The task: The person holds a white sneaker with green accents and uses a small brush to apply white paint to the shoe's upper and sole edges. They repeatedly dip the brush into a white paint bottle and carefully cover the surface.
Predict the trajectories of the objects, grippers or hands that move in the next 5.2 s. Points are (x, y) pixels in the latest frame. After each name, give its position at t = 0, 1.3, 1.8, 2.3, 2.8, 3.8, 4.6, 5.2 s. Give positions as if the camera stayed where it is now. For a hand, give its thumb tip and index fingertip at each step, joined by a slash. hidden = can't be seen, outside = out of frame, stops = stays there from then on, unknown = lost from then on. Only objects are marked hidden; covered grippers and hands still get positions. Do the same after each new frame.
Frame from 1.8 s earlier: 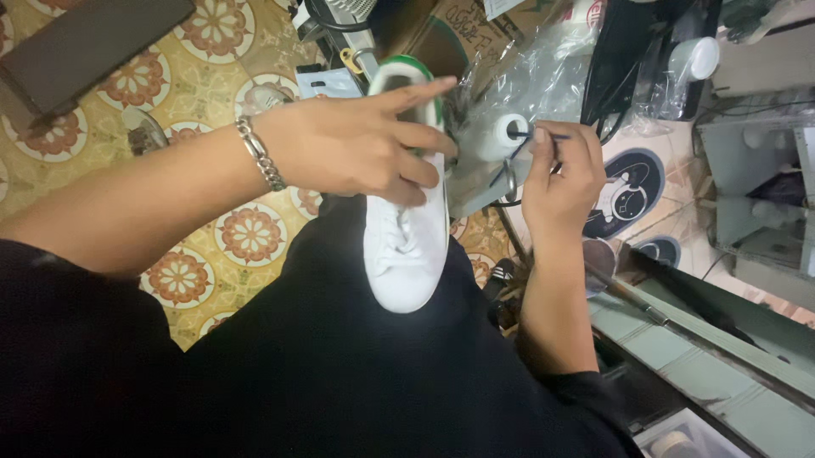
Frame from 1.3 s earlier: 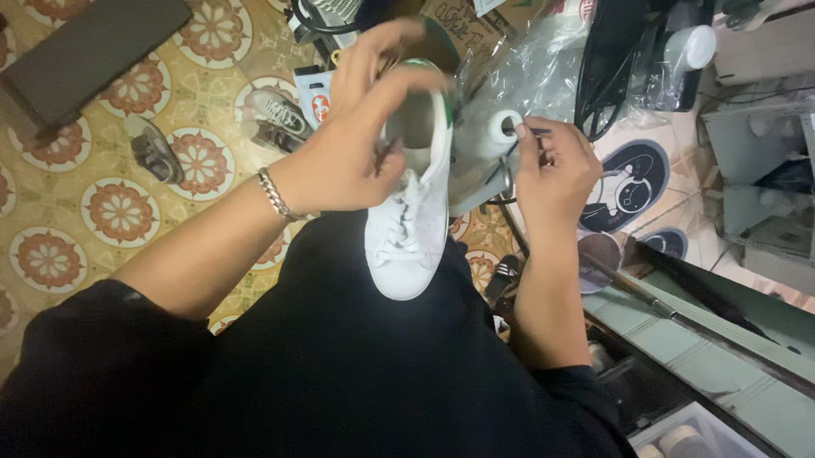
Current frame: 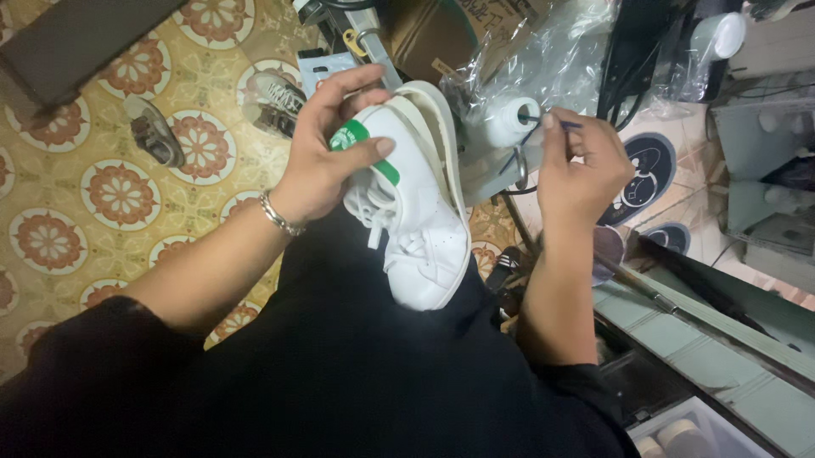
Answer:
white sneaker with green heel tab: (414, 197) (437, 196) (428, 196) (427, 197) (428, 195) (430, 194) stops
small blue-handled paintbrush: (550, 122) (635, 180) (595, 216) (515, 214) (518, 228) (502, 223) (516, 249) (515, 241)
left hand: (391, 147)/(377, 76) (428, 207)/(445, 180) (433, 196)/(447, 169) (432, 190)/(447, 165) (430, 185)/(444, 160) stops
right hand: (552, 115)/(557, 112) (709, 217)/(718, 231) (652, 291)/(665, 310) (560, 294)/(568, 310) (543, 317)/(569, 329) (535, 290)/(532, 328) (541, 315)/(563, 348) (542, 313)/(562, 340)

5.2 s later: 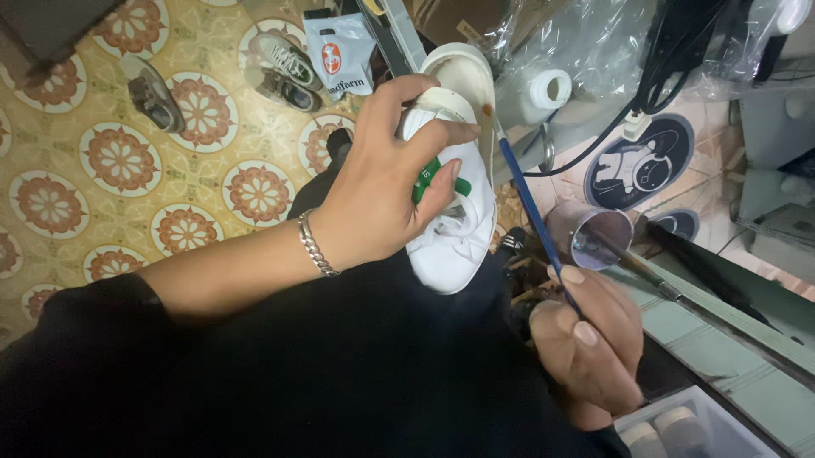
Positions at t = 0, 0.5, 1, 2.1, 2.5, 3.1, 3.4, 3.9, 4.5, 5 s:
small blue-handled paintbrush: (540, 229) (675, 200) (592, 94) (681, 125) (698, 145) (705, 161) (695, 182) (547, 244) (522, 255) (510, 261)
left hand: (454, 161)/(468, 132) (443, 157)/(463, 132) (443, 156)/(463, 131) (419, 182)/(466, 187) (492, 220)/(457, 187) (450, 165)/(449, 178) (437, 159)/(444, 169) (435, 152)/(436, 160) (436, 158)/(433, 161) (430, 160)/(435, 162)
right hand: (565, 310)/(588, 341) (763, 254)/(765, 282) (619, 90)/(615, 83) (744, 128)/(768, 135) (800, 174)/(810, 178) (795, 196)/(808, 208) (746, 225)/(780, 245) (612, 318)/(622, 345) (543, 321)/(570, 352) (528, 323)/(539, 354)

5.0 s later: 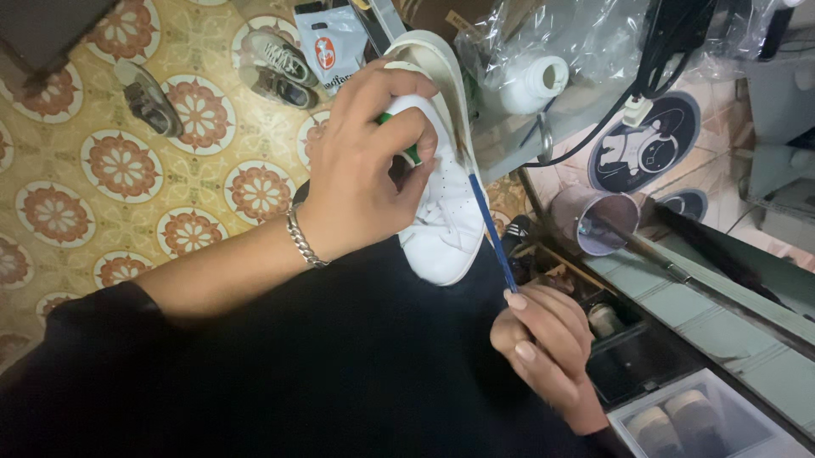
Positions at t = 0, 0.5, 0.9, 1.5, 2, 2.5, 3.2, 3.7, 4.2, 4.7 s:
small blue-handled paintbrush: (500, 254) (503, 246) (512, 265) (521, 242) (524, 259) (552, 262) (535, 254) (561, 250) (575, 249) (580, 260)
left hand: (414, 154)/(417, 156) (417, 154)/(415, 156) (416, 150)/(413, 156) (417, 148)/(413, 154) (423, 154)/(406, 156) (423, 149)/(397, 156) (419, 149)/(392, 153) stops
right hand: (521, 317)/(532, 349) (520, 321)/(530, 341) (550, 334)/(546, 359) (556, 313)/(575, 341) (555, 322)/(584, 348) (616, 317)/(632, 350) (573, 305)/(613, 341) (618, 295)/(641, 325) (630, 287)/(662, 313) (627, 287)/(667, 333)

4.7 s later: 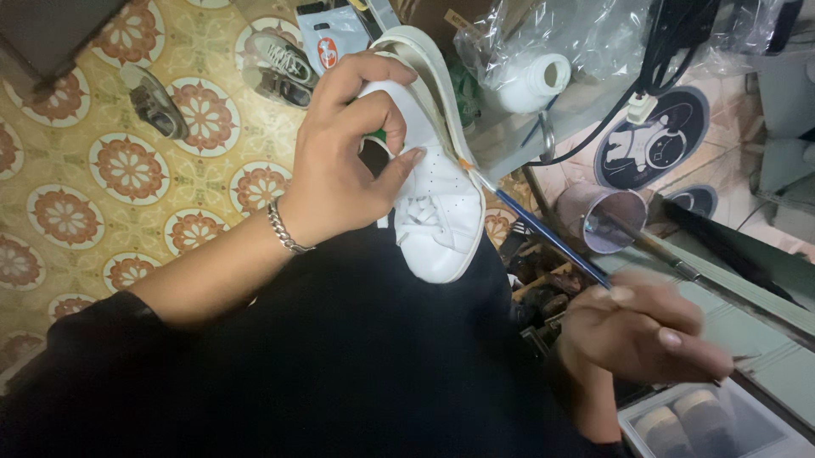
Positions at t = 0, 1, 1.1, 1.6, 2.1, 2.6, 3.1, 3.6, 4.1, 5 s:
white sneaker with green heel tab: (432, 156) (425, 163) (422, 164) (418, 164) (421, 164) (440, 175) stops
small blue-handled paintbrush: (579, 261) (652, 144) (618, 112) (566, 78) (634, 99) (713, 133) (709, 155) (573, 172) (557, 163) (557, 206)
left hand: (412, 148)/(385, 151) (413, 150)/(381, 98) (409, 149)/(377, 93) (408, 149)/(369, 113) (413, 160)/(378, 134) (440, 185)/(409, 170) (441, 193)/(412, 178) stops
right hand: (628, 288)/(668, 335) (697, 159)/(718, 165) (660, 118)/(682, 115) (566, 72)/(559, 66) (700, 109)/(707, 102) (803, 154)/(813, 166) (801, 194)/outside (665, 202)/(677, 225) (623, 197)/(635, 223) (614, 252)/(620, 281)

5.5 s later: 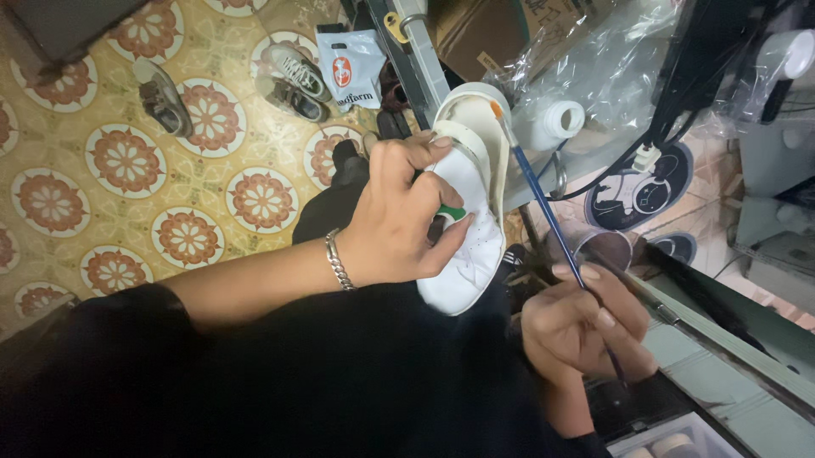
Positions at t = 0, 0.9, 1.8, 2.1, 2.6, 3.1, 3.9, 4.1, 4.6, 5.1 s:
small blue-handled paintbrush: (560, 242) (557, 257) (591, 279) (690, 233) (611, 136) (585, 126) (712, 201) (708, 204) (696, 215) (574, 202)
right hand: (613, 301)/(609, 323) (606, 314)/(605, 348) (680, 360)/(707, 375) (737, 258)/(776, 288) (643, 139)/(639, 131) (576, 122)/(580, 113) (788, 226)/(801, 236) (784, 230)/(792, 244) (768, 269)/(779, 285) (634, 230)/(643, 247)

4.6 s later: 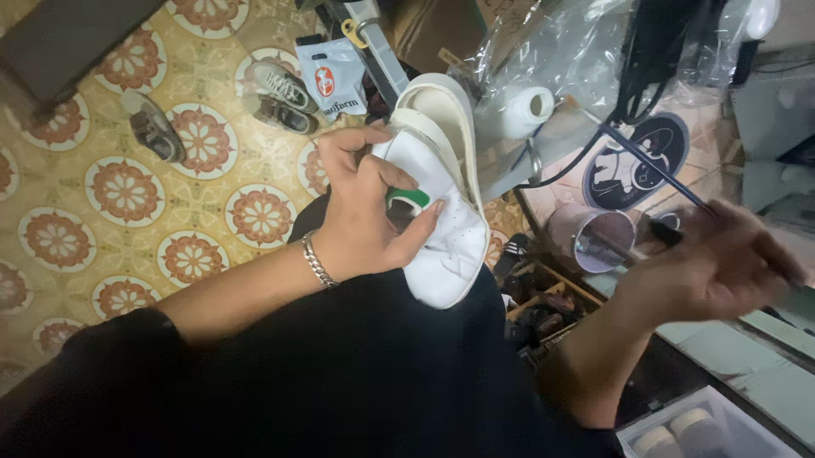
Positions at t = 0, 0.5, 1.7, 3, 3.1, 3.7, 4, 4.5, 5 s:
small blue-handled paintbrush: (672, 182) (551, 182) (550, 200) (561, 207) (546, 203) (551, 220) (537, 215) (539, 217) (650, 190)
left hand: (435, 202)/(400, 179) (435, 199)/(402, 176) (435, 195)/(402, 171) (435, 190)/(399, 167) stops
right hand: (749, 228)/(761, 243) (613, 203)/(622, 219) (607, 211)/(613, 226) (605, 219)/(606, 237) (599, 217)/(601, 229) (611, 238)/(614, 252) (595, 230)/(593, 246) (598, 231)/(597, 248) (707, 207)/(720, 230)

